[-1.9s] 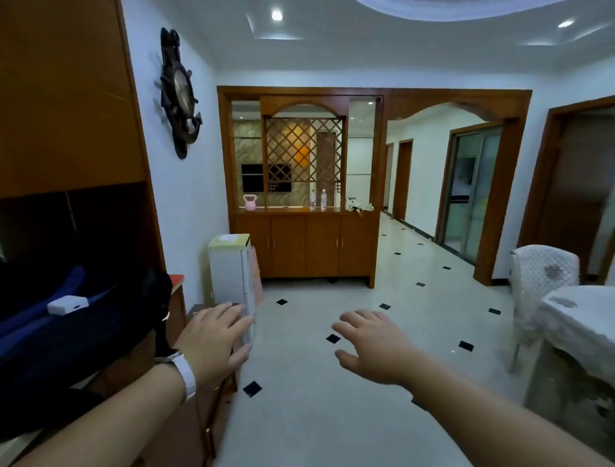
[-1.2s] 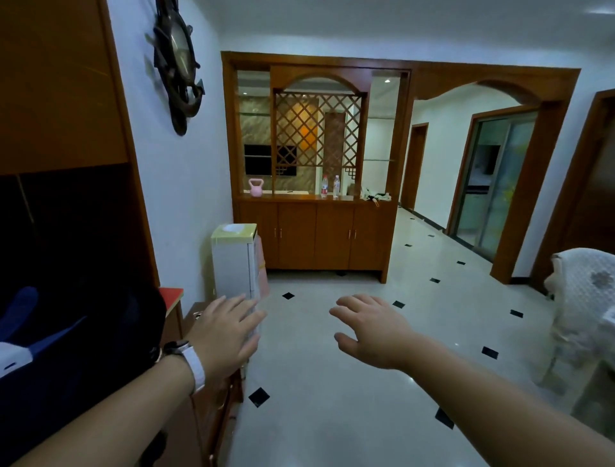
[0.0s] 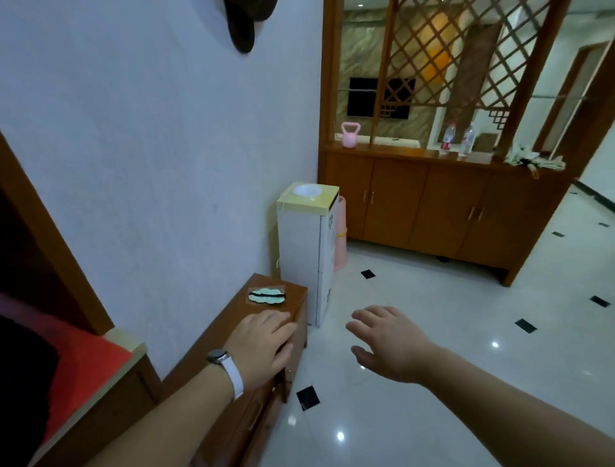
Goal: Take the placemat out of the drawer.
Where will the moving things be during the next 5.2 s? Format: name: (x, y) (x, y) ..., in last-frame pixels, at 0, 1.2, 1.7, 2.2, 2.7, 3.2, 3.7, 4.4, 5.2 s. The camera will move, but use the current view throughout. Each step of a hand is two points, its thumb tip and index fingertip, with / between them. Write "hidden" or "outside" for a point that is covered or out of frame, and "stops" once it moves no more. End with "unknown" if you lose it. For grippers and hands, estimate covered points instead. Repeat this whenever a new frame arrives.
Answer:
wooden drawer with brass handle: (252, 416) (252, 416) (252, 416) (251, 417) (256, 422) (271, 425) (282, 432) stops
left hand: (287, 347)/(291, 332) (261, 382)/(259, 373) (243, 410)/(236, 395) (243, 410)/(235, 393) (243, 410)/(235, 392) (243, 410)/(234, 393) (243, 411)/(235, 393) (244, 412)/(236, 396) (303, 394)/(296, 386)
right hand: (352, 347)/(349, 328) (290, 370)/(285, 364) (270, 417)/(268, 414) (256, 431)/(252, 423) (266, 433)/(263, 430) (291, 444)/(289, 441) (304, 451)/(303, 449) (311, 408)/(307, 404) (307, 386)/(291, 384)

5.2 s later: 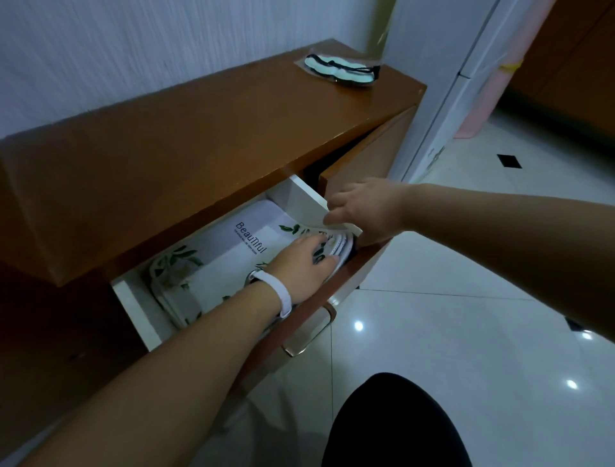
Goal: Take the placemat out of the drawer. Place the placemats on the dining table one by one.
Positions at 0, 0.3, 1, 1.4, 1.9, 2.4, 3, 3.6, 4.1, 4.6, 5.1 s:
white floral 'Beautiful' placemat: (240, 265) (244, 262) (239, 252) (242, 243) (294, 23) hidden hidden hidden hidden hidden hidden
stack of placemats with pink floral mat: (245, 272) (249, 268) (257, 262) (259, 259) (297, 149) hidden hidden hidden hidden hidden hidden
left hand: (336, 252)/(330, 233) (346, 255)/(337, 240) (265, 298)/(265, 291) (267, 282)/(271, 276) (240, 213)/(241, 210) unknown
right hand: (353, 244)/(320, 224) (338, 243)/(323, 235) (320, 233)/(312, 222) (310, 235)/(302, 232) (385, 120)/(383, 98) unknown

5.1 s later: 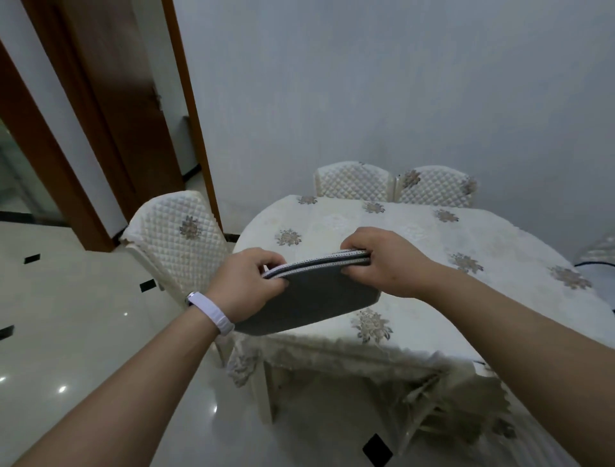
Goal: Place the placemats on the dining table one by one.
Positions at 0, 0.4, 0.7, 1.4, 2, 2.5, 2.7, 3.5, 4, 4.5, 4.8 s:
white floral 'Beautiful' placemat: (315, 260) (291, 223) (287, 195) (300, 196) (282, 248) (281, 266) (282, 265) (289, 271) (306, 274) (294, 282) (301, 296)
stack of placemats with pink floral mat: (309, 294) (297, 274) (287, 241) (308, 232) (295, 277) (294, 293) (285, 281) stops
left hand: (285, 278)/(290, 274) (270, 232)/(274, 230) (269, 200)/(271, 198) (283, 198)/(285, 196) (263, 272)/(268, 270) (256, 295)/(261, 293) (256, 280)/(260, 278) (261, 262)/(259, 258) (278, 266)/(281, 260) (271, 274)/(275, 269) (277, 282)/(283, 276)
right hand: (346, 269)/(344, 265) (312, 230)/(311, 223) (305, 200)/(305, 196) (316, 202)/(314, 199) (294, 279)/(294, 274) (280, 308)/(289, 308) (280, 297)/(291, 302) (314, 286)/(330, 282) (332, 290)/(342, 289) (317, 301)/(324, 294) (325, 318)/(332, 314)

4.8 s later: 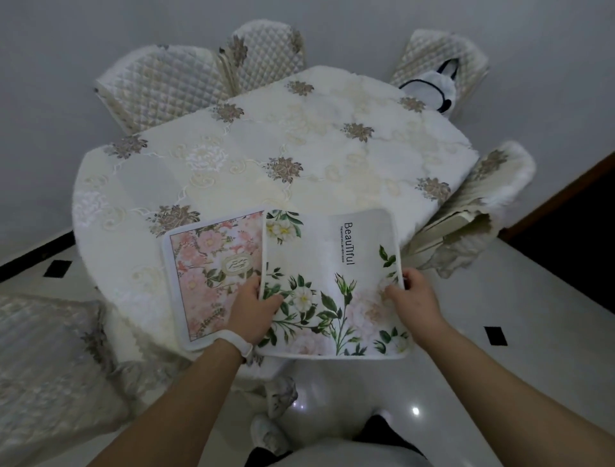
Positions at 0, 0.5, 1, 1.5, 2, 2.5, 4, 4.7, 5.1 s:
white floral 'Beautiful' placemat: (332, 286) (454, 308) outside outside outside outside (564, 86) (487, 58) (463, 66)
left hand: (281, 294)/(280, 282) (396, 310)/(394, 299) (545, 323)/(541, 311) (589, 286)/(589, 275) outside outside (531, 95)/(531, 90) (477, 74)/(471, 70) (460, 80)/(457, 76)
right hand: (388, 285)/(388, 275) (516, 318)/(513, 306) outside outside outside outside (601, 84)/(601, 79) (505, 50)/(505, 46) (474, 55)/(471, 52)

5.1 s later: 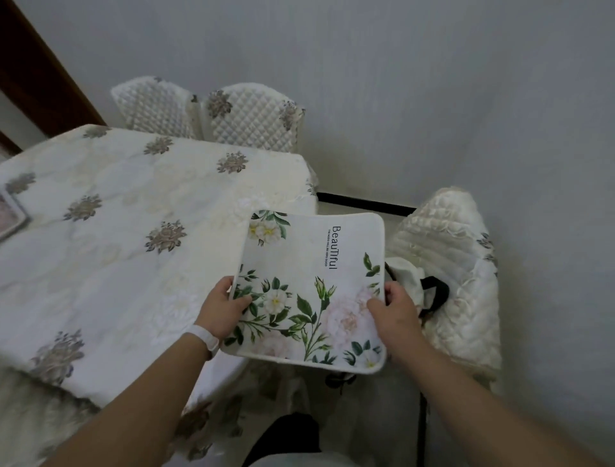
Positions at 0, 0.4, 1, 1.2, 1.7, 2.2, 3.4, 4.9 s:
white floral 'Beautiful' placemat: (307, 289) (261, 245) (233, 242) (234, 245) (245, 245) stops
left hand: (249, 298)/(248, 287) (215, 250)/(215, 242) (194, 242)/(194, 234) (194, 245)/(194, 238) (221, 245)/(215, 234) (242, 224)/(241, 209) (227, 270)/(222, 252) (200, 278)/(187, 267)
right hand: (370, 300)/(370, 289) (309, 258)/(307, 252) (276, 253)/(277, 252) (278, 258)/(281, 256) (270, 256)/(272, 243) (240, 234)/(243, 216) (246, 279)/(252, 259) (279, 237)/(286, 224)

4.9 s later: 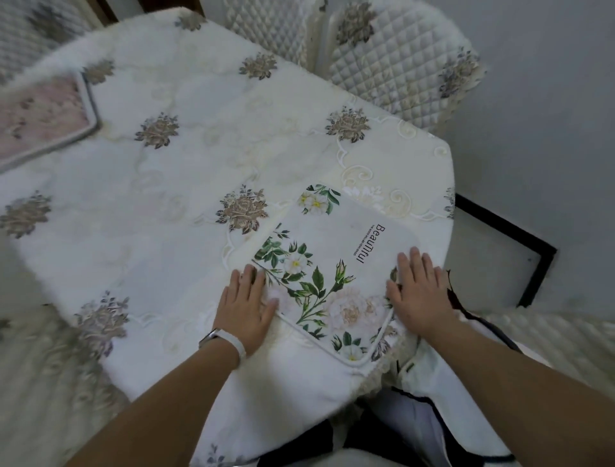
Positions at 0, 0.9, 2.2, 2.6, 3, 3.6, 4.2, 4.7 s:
left hand: (273, 298)/(260, 269) outside/(122, 461) outside outside outside outside outside outside
right hand: (392, 280)/(403, 254) (232, 413)/(210, 371) outside outside outside outside outside outside

